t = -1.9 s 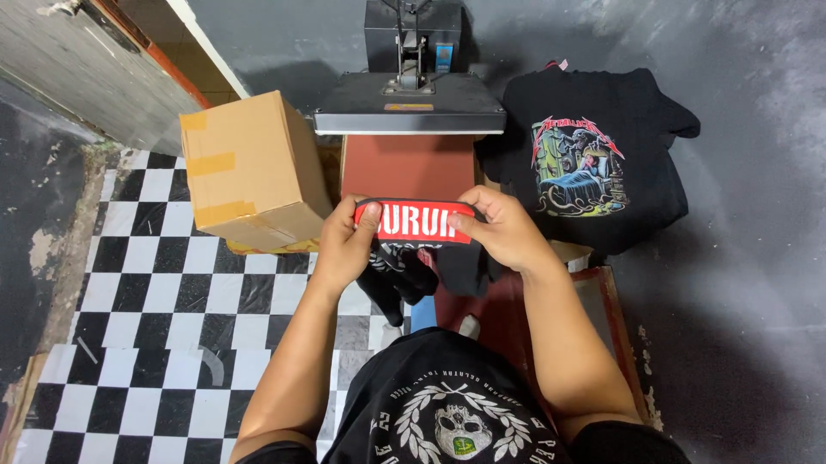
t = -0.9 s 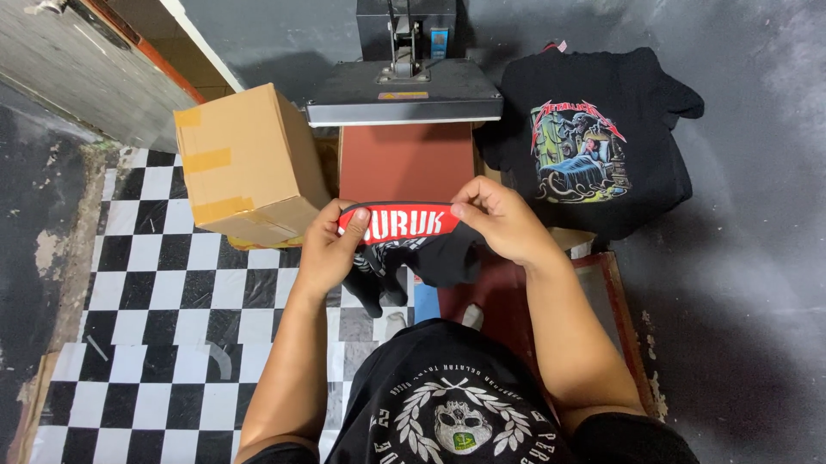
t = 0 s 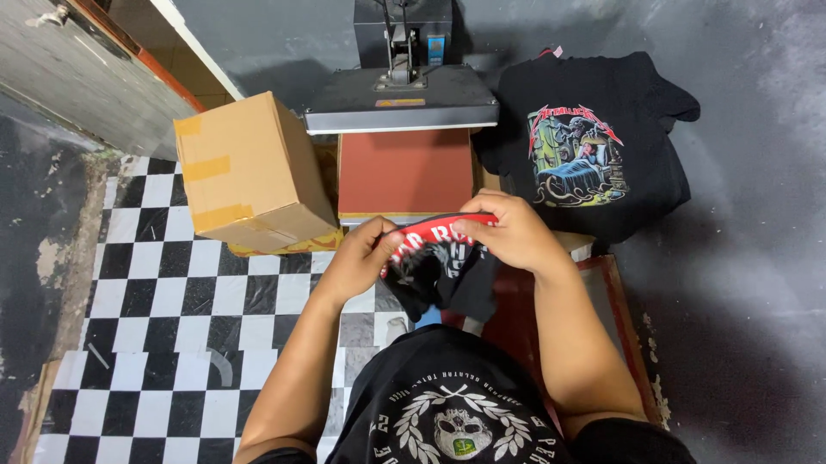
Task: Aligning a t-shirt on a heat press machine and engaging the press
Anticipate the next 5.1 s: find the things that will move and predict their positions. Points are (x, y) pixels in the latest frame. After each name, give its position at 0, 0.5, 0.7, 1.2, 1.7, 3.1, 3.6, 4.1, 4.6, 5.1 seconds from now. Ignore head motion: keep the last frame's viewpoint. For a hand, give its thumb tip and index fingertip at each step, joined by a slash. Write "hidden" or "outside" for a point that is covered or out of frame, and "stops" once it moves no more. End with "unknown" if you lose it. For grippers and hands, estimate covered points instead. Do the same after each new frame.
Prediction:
black t-shirt with red and white text print: (436, 262) (421, 262) (429, 259) (426, 256) (424, 256) (420, 251) (418, 258) (407, 256) stops
left hand: (400, 235)/(396, 242) (416, 250)/(401, 242) (392, 228)/(388, 232) (369, 205)/(386, 221) (383, 243)/(377, 201) (364, 196)/(365, 208) (388, 205)/(387, 218) (369, 198)/(377, 211) (372, 203)/(377, 214) (359, 202)/(367, 217)
right hand: (455, 225)/(455, 223) (437, 228)/(438, 228) (442, 224)/(445, 219) (453, 214)/(454, 217) (457, 213)/(460, 215) (450, 202)/(452, 210) (422, 234)/(425, 229) (420, 220)/(418, 227) (422, 224)/(422, 226) (420, 249)/(422, 236)

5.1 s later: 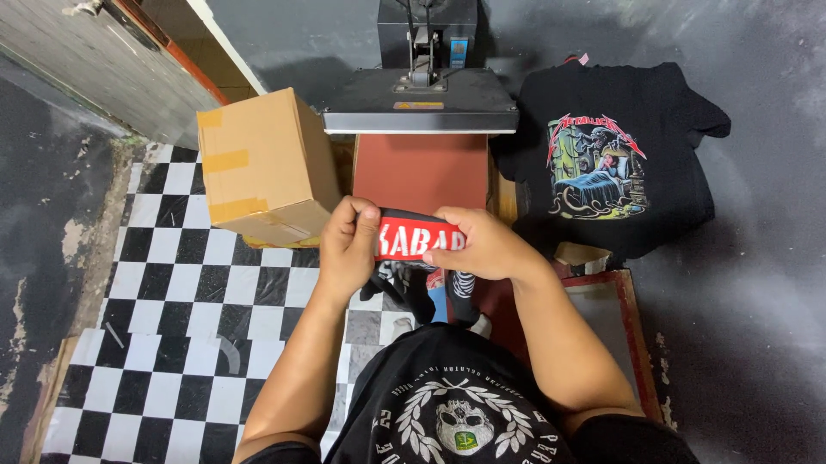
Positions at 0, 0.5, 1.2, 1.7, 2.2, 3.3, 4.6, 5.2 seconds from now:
black t-shirt with red and white text print: (418, 264) (393, 256) (420, 274) (403, 267) (419, 254) (391, 238) (417, 239) (417, 251)
left hand: (369, 206)/(375, 222) (315, 197)/(324, 215) (402, 244)/(404, 249) (381, 217)/(388, 229) (384, 234)/(381, 227) (365, 202)/(355, 196) (401, 218)/(398, 224) (404, 222)/(404, 222)
right hand: (427, 257)/(430, 243) (439, 252)/(448, 243) (419, 257)/(427, 247) (416, 266)/(424, 247) (437, 203)/(439, 206) (424, 221)/(420, 220) (447, 206)/(447, 205) (448, 206)/(446, 207)

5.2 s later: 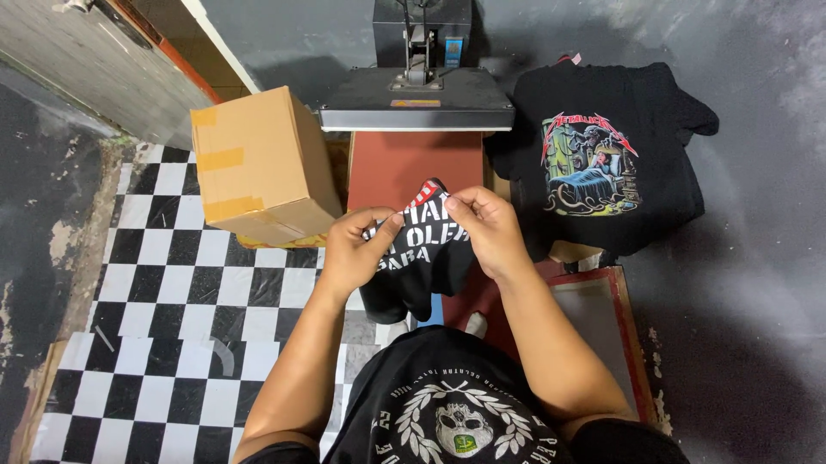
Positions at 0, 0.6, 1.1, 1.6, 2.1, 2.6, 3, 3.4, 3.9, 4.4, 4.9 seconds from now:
black t-shirt with red and white text print: (416, 247) (412, 245) (415, 246) (428, 241) (428, 242) (428, 241) (436, 237) (441, 248) (427, 251) (419, 255) (416, 254)
left hand: (403, 218)/(402, 218) (401, 218)/(401, 218) (405, 226)/(404, 220) (393, 224)/(393, 230) (390, 221)/(389, 230) (385, 225)/(388, 227) (410, 245)/(405, 232) (430, 236)/(426, 231) (393, 208)/(403, 213) (411, 228)/(393, 222) (417, 245)/(403, 212)
right hand: (446, 202)/(444, 203) (431, 216)/(435, 203) (437, 213)/(439, 202) (471, 187)/(469, 187) (473, 187)/(473, 184) (476, 190)/(478, 174) (444, 213)/(451, 185) (445, 218)/(450, 195) (450, 220)/(449, 218) (447, 219)/(444, 223) (445, 216)/(439, 219)

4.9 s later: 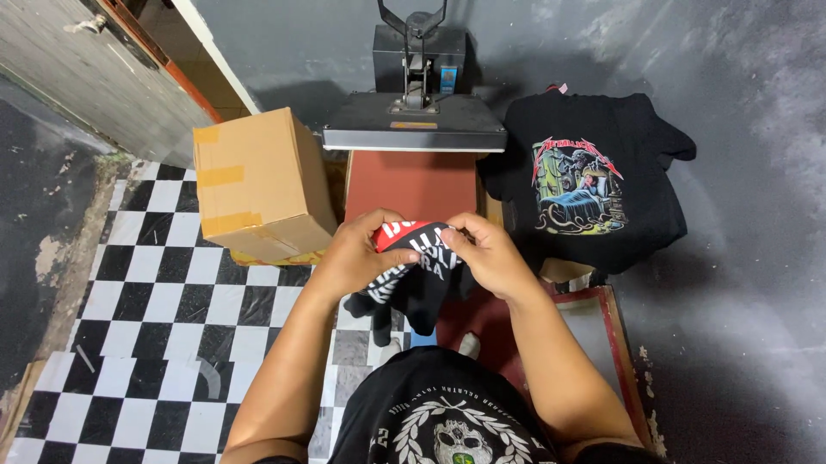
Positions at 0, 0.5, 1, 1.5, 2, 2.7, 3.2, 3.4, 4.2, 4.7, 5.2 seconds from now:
black t-shirt with red and white text print: (416, 268) (432, 252) (438, 247) (410, 254) (410, 254) (410, 256) (408, 257) (409, 259) (412, 271) (435, 269) (422, 286)
left hand: (417, 260)/(404, 227) (405, 232)/(384, 220) (396, 228)/(401, 234) (370, 219)/(378, 233) (354, 214)/(363, 231) (349, 212)/(357, 232) (357, 212)/(363, 227) (358, 214)/(364, 228) (414, 237)/(424, 235) (389, 234)/(396, 255) (399, 245)/(406, 259)
right hand: (443, 232)/(438, 235) (451, 215)/(444, 220) (476, 205)/(471, 204) (446, 246)/(450, 238) (463, 214)/(464, 211) (449, 243)/(452, 207) (447, 250)/(448, 210) (447, 253)/(447, 212) (423, 246)/(426, 235) (458, 239)/(459, 231) (437, 253)/(439, 259)

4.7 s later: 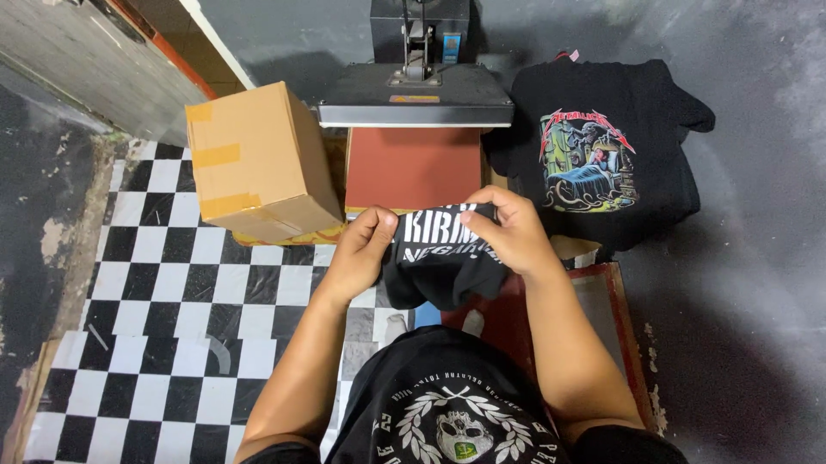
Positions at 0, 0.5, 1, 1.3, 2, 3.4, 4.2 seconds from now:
black t-shirt with red and white text print: (436, 249) (423, 267) (431, 259) (430, 259) (401, 254) (385, 261) (405, 244)
left hand: (387, 214)/(395, 234) (398, 225)/(405, 239) (396, 244)/(401, 217) (402, 247)/(403, 220) (376, 212)/(382, 207) (370, 255)/(372, 230) (386, 218)/(379, 186)
right hand: (460, 217)/(461, 209) (437, 233)/(440, 238) (448, 226)/(450, 233) (449, 224)/(450, 230) (411, 261)/(410, 253) (394, 233)/(398, 224) (432, 254)/(443, 216)

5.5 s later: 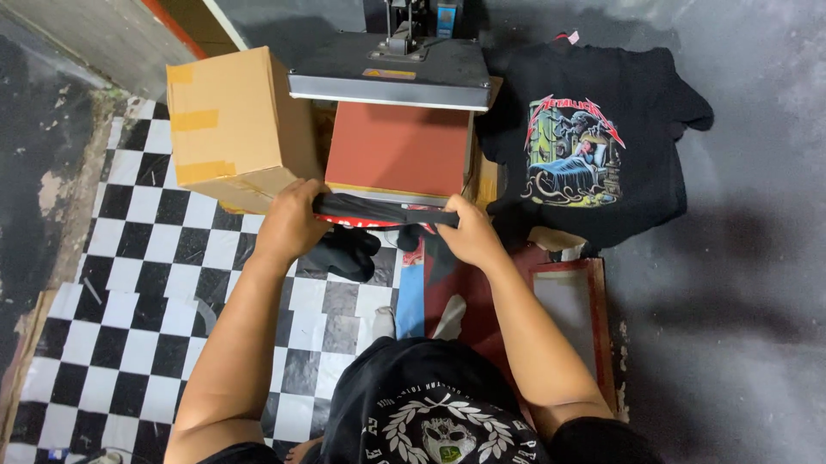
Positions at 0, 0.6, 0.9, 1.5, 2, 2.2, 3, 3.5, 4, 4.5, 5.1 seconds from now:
black t-shirt with red and white text print: (374, 226) (363, 220) (361, 226) (377, 224) (379, 232) (385, 232) (394, 172) (399, 171) (397, 169) (392, 169) (390, 187)
left hand: (327, 222)/(328, 192) (309, 204)/(308, 194) (297, 190)/(304, 182) (295, 191)/(295, 181) (315, 213)/(312, 211) (303, 216)/(297, 206) (374, 181)/(374, 166) (340, 177)/(321, 181) (334, 172)/(319, 176) (328, 183)/(315, 187) (335, 198)/(321, 205)
right hand: (436, 225)/(446, 221) (439, 199)/(447, 199) (416, 229)/(426, 214) (441, 216)/(449, 208) (453, 228)/(458, 223) (466, 226)/(468, 215) (415, 175)/(415, 159) (452, 179)/(474, 180) (452, 188)/(469, 195) (445, 191)/(460, 201) (445, 221)/(462, 233)

